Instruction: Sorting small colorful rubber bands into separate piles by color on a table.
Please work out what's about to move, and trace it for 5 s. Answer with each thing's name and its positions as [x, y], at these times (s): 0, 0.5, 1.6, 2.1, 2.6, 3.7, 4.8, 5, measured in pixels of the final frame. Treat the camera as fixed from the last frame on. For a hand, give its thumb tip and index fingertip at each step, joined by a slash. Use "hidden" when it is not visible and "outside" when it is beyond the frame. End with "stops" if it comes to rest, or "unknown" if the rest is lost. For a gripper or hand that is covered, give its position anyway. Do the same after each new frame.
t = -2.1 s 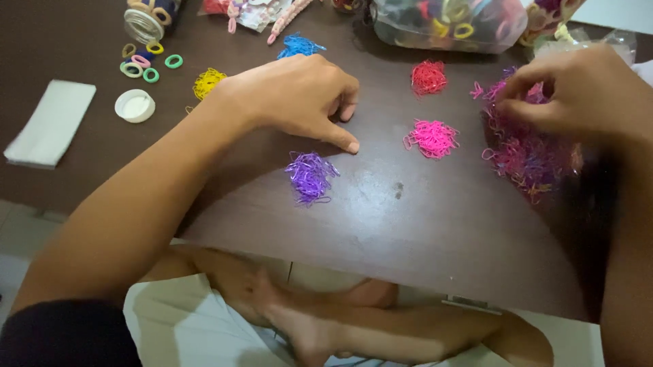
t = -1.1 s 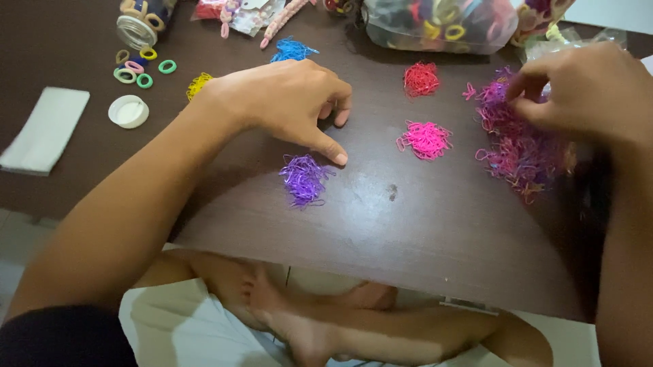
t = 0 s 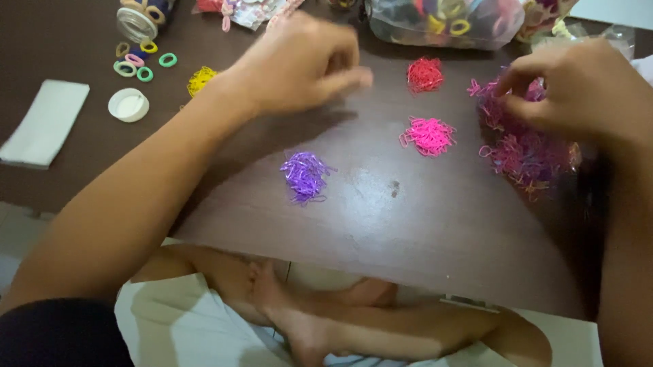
left hand: [361, 77]/[340, 72] outside/[319, 13] [366, 37]/[351, 40] [368, 45]/[353, 46] [370, 53]/[352, 54] [370, 69]/[358, 62] [371, 79]/[361, 70] [371, 78]/[363, 70]
right hand: [511, 100]/[506, 91] [518, 84]/[511, 76] [508, 77]/[507, 68] [504, 82]/[496, 73] [490, 93]/[487, 80] [487, 98]/[487, 77] [494, 76]/[488, 34] [492, 82]/[483, 44]

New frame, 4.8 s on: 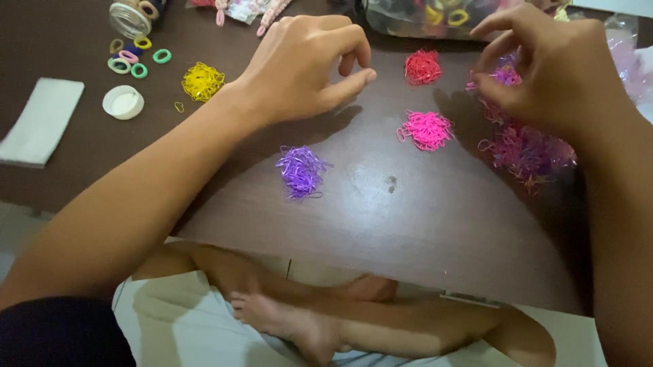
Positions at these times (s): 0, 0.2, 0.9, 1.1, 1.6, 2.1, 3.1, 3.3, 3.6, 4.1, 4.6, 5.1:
pink rubber band: hidden hidden hidden hidden hidden hidden [447, 99] [438, 107] stops
left hand: [365, 73]/[355, 64] [366, 72]/[357, 63] [366, 83]/[358, 72] [366, 84]/[357, 73] [365, 84]/[358, 71] [363, 81]/[354, 70] [358, 88]/[352, 76] [356, 91]/[348, 80] stops
right hand: [488, 69]/[482, 26] [486, 74]/[477, 37] [461, 62]/[452, 58] [467, 67]/[463, 63] [493, 61]/[483, 49] [502, 73]/[505, 58] [473, 101]/[461, 90] [462, 115]/[456, 98] [465, 111]/[468, 99] [488, 81]/[479, 70] [503, 84]/[501, 69] [494, 91]/[503, 77]

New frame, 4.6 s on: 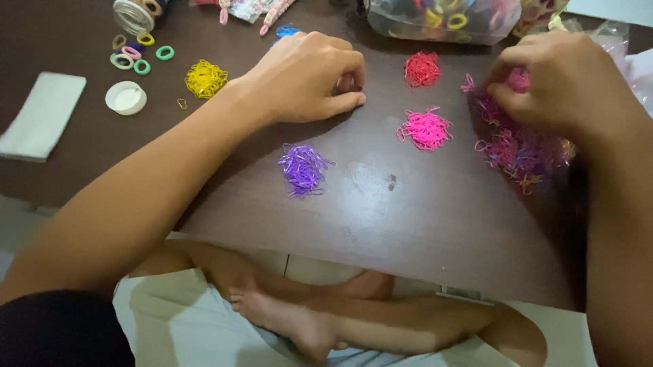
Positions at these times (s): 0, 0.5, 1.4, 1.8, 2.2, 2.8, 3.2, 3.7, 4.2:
right hand: [499, 90]/[497, 75] [490, 97]/[499, 84] [498, 95]/[505, 83] [496, 100]/[504, 90] [496, 98]/[506, 86] [483, 93]/[483, 83] [483, 95]/[483, 87] [474, 93]/[474, 80] [524, 80]/[512, 76]

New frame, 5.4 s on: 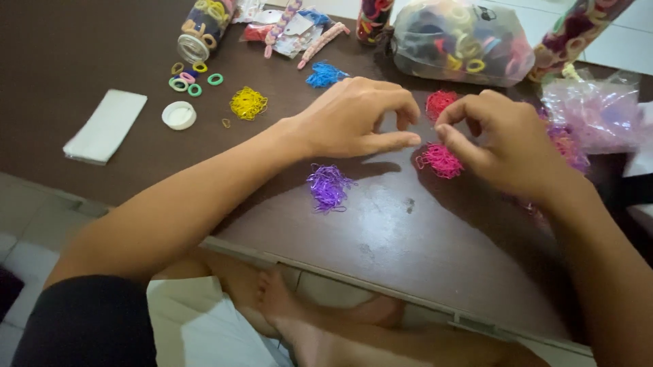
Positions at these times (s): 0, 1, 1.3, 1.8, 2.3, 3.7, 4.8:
purple rubber band: [435, 127] [330, 176] hidden hidden hidden hidden hidden
left hand: [413, 143]/[407, 123] [326, 173]/[332, 174] [346, 171]/[331, 166] [346, 172]/[330, 164] [347, 173]/[330, 163] [282, 83]/[287, 73] [363, 75]/[363, 45]
right hand: [445, 135]/[445, 129] [519, 97]/[517, 88] [510, 161]/[509, 155] [540, 130]/[531, 116] [524, 160]/[529, 145] [469, 120]/[467, 104] [550, 97]/[553, 87]

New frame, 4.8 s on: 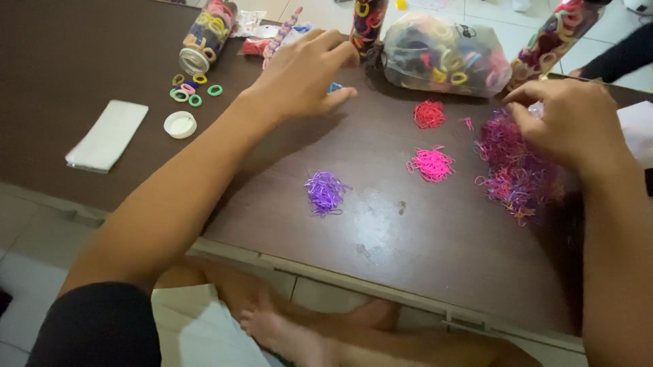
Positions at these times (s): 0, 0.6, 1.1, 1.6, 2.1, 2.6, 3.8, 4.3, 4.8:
blue rubber band: hidden hidden hidden [449, 129] [420, 139] [319, 84] hidden hidden hidden
red rubber band: hidden hidden hidden hidden hidden hidden [451, 135] [453, 127] [441, 111]
left hand: [349, 88]/[349, 61] [341, 101]/[341, 79] [356, 109]/[365, 81] [395, 141]/[409, 117] [410, 140]/[402, 141] [315, 72]/[316, 72] [332, 88]/[324, 76] stops
right hand: [518, 107]/[520, 98] [474, 147]/[482, 136] [478, 138]/[487, 133] [457, 136]/[455, 133] [434, 142]/[431, 136] [487, 103]/[488, 100] [484, 117]/[490, 109] [458, 128]/[468, 120] [448, 112]/[454, 105]

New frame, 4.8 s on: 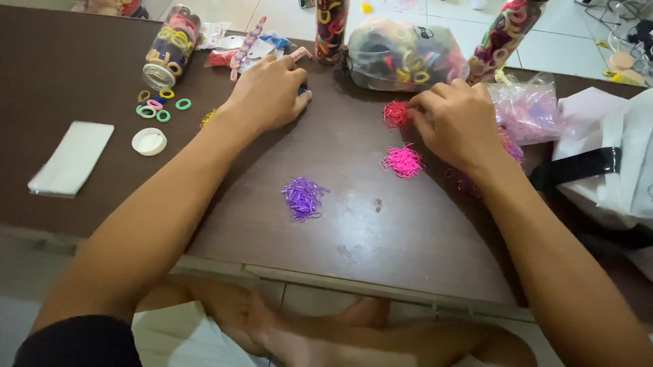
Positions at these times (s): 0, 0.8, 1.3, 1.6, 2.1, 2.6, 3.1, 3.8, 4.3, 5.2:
left hand: [305, 95]/[295, 79] [315, 95]/[310, 76] [336, 127]/[321, 124] [338, 125]/[323, 122] [340, 129]/[327, 126] stops
right hand: [414, 108]/[418, 102] [449, 111]/[452, 107] [442, 130]/[443, 123] [442, 130]/[443, 124] [442, 132]/[440, 126] [437, 123]/[442, 113] [434, 124]/[438, 112] [433, 124]/[436, 112] [451, 137]/[444, 126] [443, 126]/[457, 118]

